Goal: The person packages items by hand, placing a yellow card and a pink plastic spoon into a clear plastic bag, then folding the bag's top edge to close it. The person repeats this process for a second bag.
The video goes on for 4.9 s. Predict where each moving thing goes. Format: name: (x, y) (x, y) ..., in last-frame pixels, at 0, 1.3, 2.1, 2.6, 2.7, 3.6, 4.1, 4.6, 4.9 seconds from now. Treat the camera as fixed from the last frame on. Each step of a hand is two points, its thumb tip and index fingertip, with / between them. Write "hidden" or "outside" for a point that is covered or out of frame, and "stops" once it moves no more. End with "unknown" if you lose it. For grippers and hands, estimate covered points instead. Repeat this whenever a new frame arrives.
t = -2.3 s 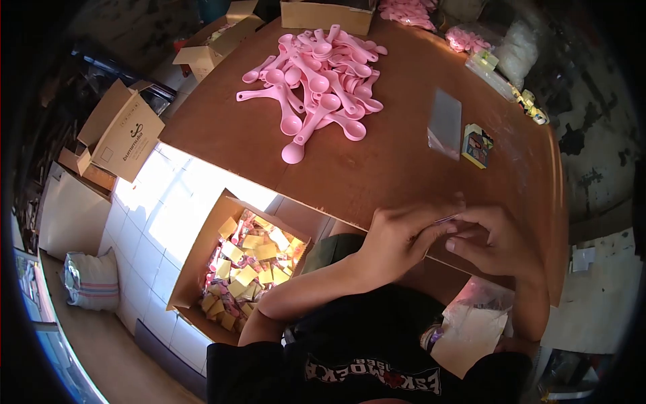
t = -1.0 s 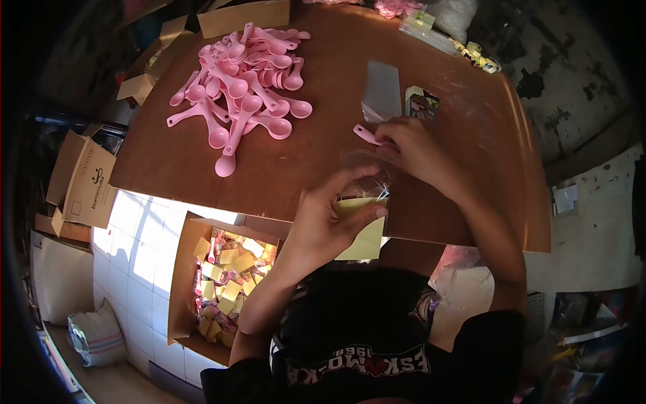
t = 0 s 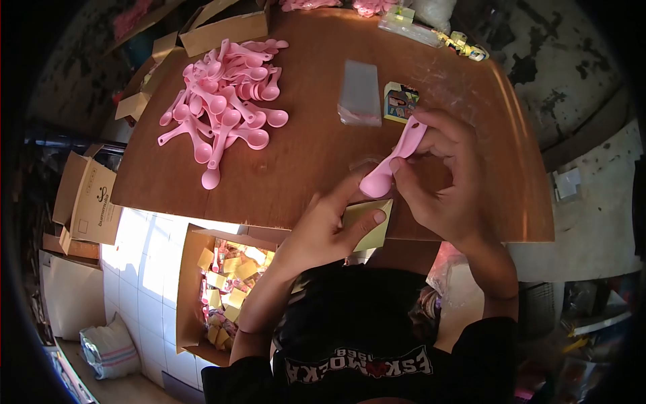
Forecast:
clear plastic bag: (367, 212) (365, 193) (372, 218) (375, 223) (377, 221) (375, 222) (377, 196) (389, 211) (390, 220)
yellow card: (368, 224) (367, 205) (367, 246) (365, 247) (368, 245) (370, 243) (359, 228) (356, 225) (353, 223)
pink plastic spoon: (396, 159) (391, 159) (371, 218) (372, 232) (375, 230) (376, 226) (372, 215) (385, 224) (388, 227)
left hand: (379, 210)/(378, 174) (361, 162)/(379, 151) (356, 211)/(371, 194) (365, 215)/(374, 203) (367, 213)/(374, 202) (362, 213)/(377, 195) (358, 191)/(366, 158) (378, 207)/(379, 190) (372, 213)/(383, 189)
right hand: (401, 162)/(418, 109) (392, 165)/(409, 124) (400, 186)/(401, 180) (389, 194)/(393, 185) (393, 189)/(394, 184) (396, 195)/(393, 183) (481, 123)/(481, 117) (398, 187)/(403, 175) (410, 188)/(403, 176)

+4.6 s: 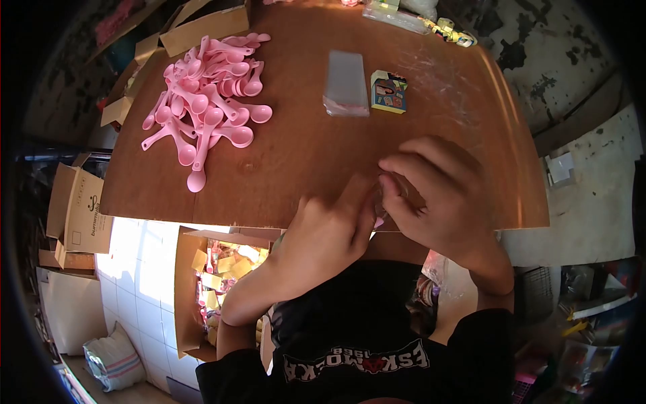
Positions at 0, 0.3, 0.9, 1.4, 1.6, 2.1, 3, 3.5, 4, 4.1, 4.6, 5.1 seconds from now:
clear plastic bag: (382, 207) (383, 215) (351, 183) (365, 171) (375, 155) (366, 155) (346, 167) (347, 172) (243, 270) hidden hidden hidden
yellow card: (347, 224) (345, 222) (340, 219) (356, 196) (378, 185) (361, 171) (346, 176) (347, 176) (243, 272) hidden hidden hidden
pink plastic spoon: (378, 221) (381, 223) (353, 200) (373, 173) (402, 163) (380, 138) (361, 145) (362, 142) hidden hidden hidden hidden
left hand: (370, 203)/(370, 185) (364, 208)/(375, 183) (325, 174)/(329, 142) (342, 150)/(356, 149) (358, 161)/(347, 117) (369, 158)/(365, 137) (323, 145)/(330, 134) (328, 160)/(332, 142) (246, 280)/(241, 256) (244, 296)/(238, 266) (322, 222)/(334, 202) (340, 131)/(335, 108)
right hand: (391, 182)/(396, 169) (403, 181)/(395, 169) (511, 96)/(504, 97) (421, 127)/(412, 105) (411, 135)/(405, 121) (401, 116)/(393, 102) (381, 149)/(370, 141) (376, 168)/(367, 152) (371, 128)/(365, 119) (362, 105)/(359, 99) (354, 95)/(351, 94) (361, 81)/(359, 81)

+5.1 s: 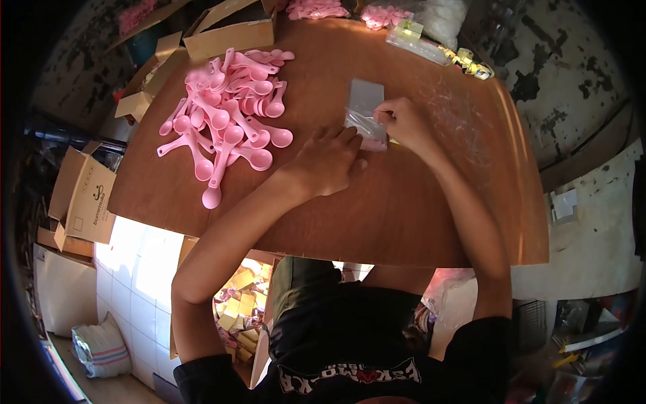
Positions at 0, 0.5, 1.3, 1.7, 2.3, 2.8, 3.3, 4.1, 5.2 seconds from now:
clear plastic bag: (365, 121) (370, 140) (339, 174) (353, 193) (357, 194) (328, 209) (296, 221) (350, 198) (371, 213)
yellow card: hidden (406, 124) (409, 129) (400, 142) (355, 208) (327, 223) (289, 252) (336, 225) (358, 234)
pink plastic spoon: (241, 120) (241, 120) (241, 120) (241, 120) (241, 120) (241, 120) (240, 120) (416, 125) (413, 161)
left hand: (358, 164)/(355, 140) (352, 159)/(366, 132) (341, 161)/(343, 155) (358, 178)/(360, 174) (372, 188)/(375, 175) (348, 203)/(342, 162) (309, 234)/(299, 195) (354, 208)/(347, 166) (373, 212)/(374, 164)
right hand: (382, 115)/(380, 114) (389, 165)/(388, 162) (429, 144)/(427, 137) (446, 142)/(445, 135) (387, 193)/(382, 180) (357, 180)/(350, 171) (249, 132)/(248, 122) (449, 125)/(445, 106) (439, 141)/(426, 126)

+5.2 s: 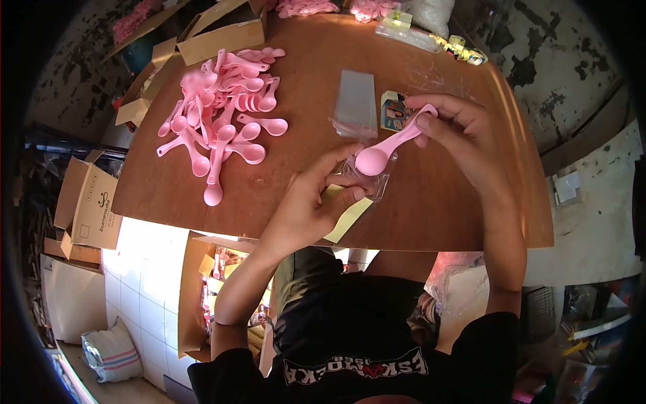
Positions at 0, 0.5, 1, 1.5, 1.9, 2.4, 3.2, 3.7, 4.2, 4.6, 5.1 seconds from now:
clear plastic bag: (357, 194) (348, 195) (349, 187) (352, 192) (354, 192) (368, 194) (365, 208) (360, 195) (354, 170) (369, 167) (367, 155)
yellow card: (346, 215) (339, 217) (338, 221) (341, 227) (350, 224) (350, 228) (347, 250) (345, 239) (347, 213) (370, 200) (367, 182)
pink plastic spoon: (396, 140) (387, 147) (370, 154) (360, 181) (360, 187) (368, 197) (374, 198) (359, 183) (354, 164) (372, 171) (373, 157)
left hand: (361, 194)/(359, 147) (354, 198)/(348, 140) (357, 189)/(340, 125) (361, 193)/(348, 129) (358, 197)/(360, 152) (363, 205)/(371, 157) (372, 207)/(371, 158) (357, 197)/(348, 146) (356, 177)/(342, 129) (371, 180)/(338, 117) (375, 167)/(364, 123)
right hand: (420, 118)/(407, 105) (411, 115)/(398, 109) (390, 130)/(384, 113) (368, 161)/(367, 146) (375, 158)/(373, 146) (401, 138)/(405, 137) (387, 161)/(392, 155) (465, 109)/(456, 106) (458, 96)/(457, 94) (394, 128)/(389, 123) (382, 114)/(377, 111)

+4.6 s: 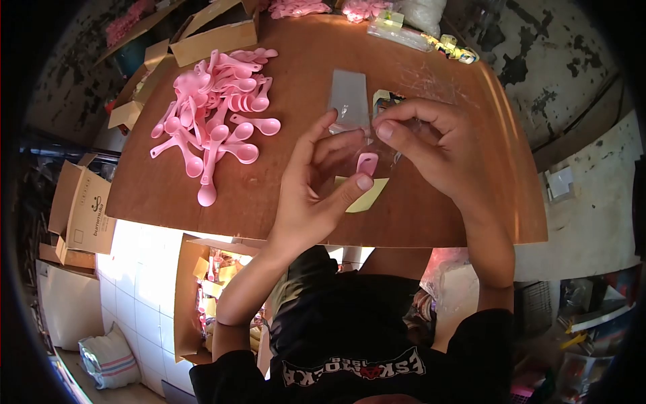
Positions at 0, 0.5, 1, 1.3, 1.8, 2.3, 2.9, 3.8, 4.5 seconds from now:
clear plastic bag: (363, 164) (361, 152) (347, 168) (349, 183) (352, 189) (347, 187) (252, 284) hidden hidden
yellow card: (364, 196) (361, 178) (348, 196) (349, 198) (350, 200) (343, 198) (251, 287) hidden hidden
pink plastic spoon: (366, 167) (368, 152) (357, 162) (357, 162) (359, 166) (352, 164) hidden hidden hidden
clear plastic bag: hidden hidden hidden hidden hidden (346, 104) (346, 104) (344, 109) (334, 137)
left hand: (365, 177)/(332, 115) (369, 164)/(357, 120) (340, 155)/(341, 141) (331, 155)/(338, 146) (323, 167)/(337, 160) (331, 183)/(330, 161) (246, 278)/(246, 266) (313, 250)/(328, 230) (321, 134)/(330, 125)
right hand: (387, 124)/(382, 120) (376, 111)/(370, 108) (371, 154)/(364, 147) (375, 156)/(370, 146) (383, 168)/(372, 164) (380, 226)/(382, 214) (407, 388)/(441, 370) (343, 117)/(345, 115) (391, 123)/(391, 115)

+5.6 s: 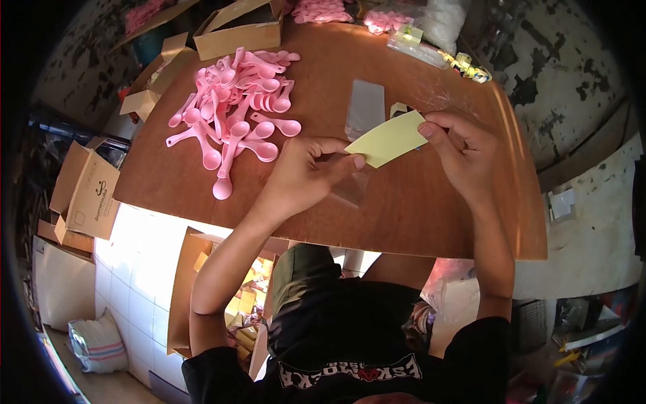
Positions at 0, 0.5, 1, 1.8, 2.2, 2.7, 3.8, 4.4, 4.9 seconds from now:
clear plastic bag: (350, 177) (366, 172) (341, 189) (336, 197) (343, 193) (364, 198) (385, 138) (377, 204) (392, 177)
yellow card: (388, 139) (369, 181) (325, 211) (322, 218) (332, 218) (354, 228) (385, 158) (365, 226) (386, 201)
pink plastic spoon: (277, 123) (277, 123) (277, 123) (293, 129) (408, 118) (430, 139) (397, 142) (379, 206) (397, 187)
left hand: (361, 165)/(363, 160) (379, 160)/(383, 145) (353, 198)/(351, 169) (349, 205)/(347, 179) (356, 201)/(353, 174) (372, 213)/(372, 191) (383, 185)/(369, 135) (380, 180)/(386, 162) (378, 166)/(384, 148)
right hand: (421, 128)/(421, 119) (393, 160)/(388, 152) (370, 154)/(358, 147) (308, 131)/(308, 123) (396, 130)/(390, 115) (425, 141)/(420, 133) (413, 131)/(404, 119) (398, 164)/(396, 151) (486, 117)/(483, 117)

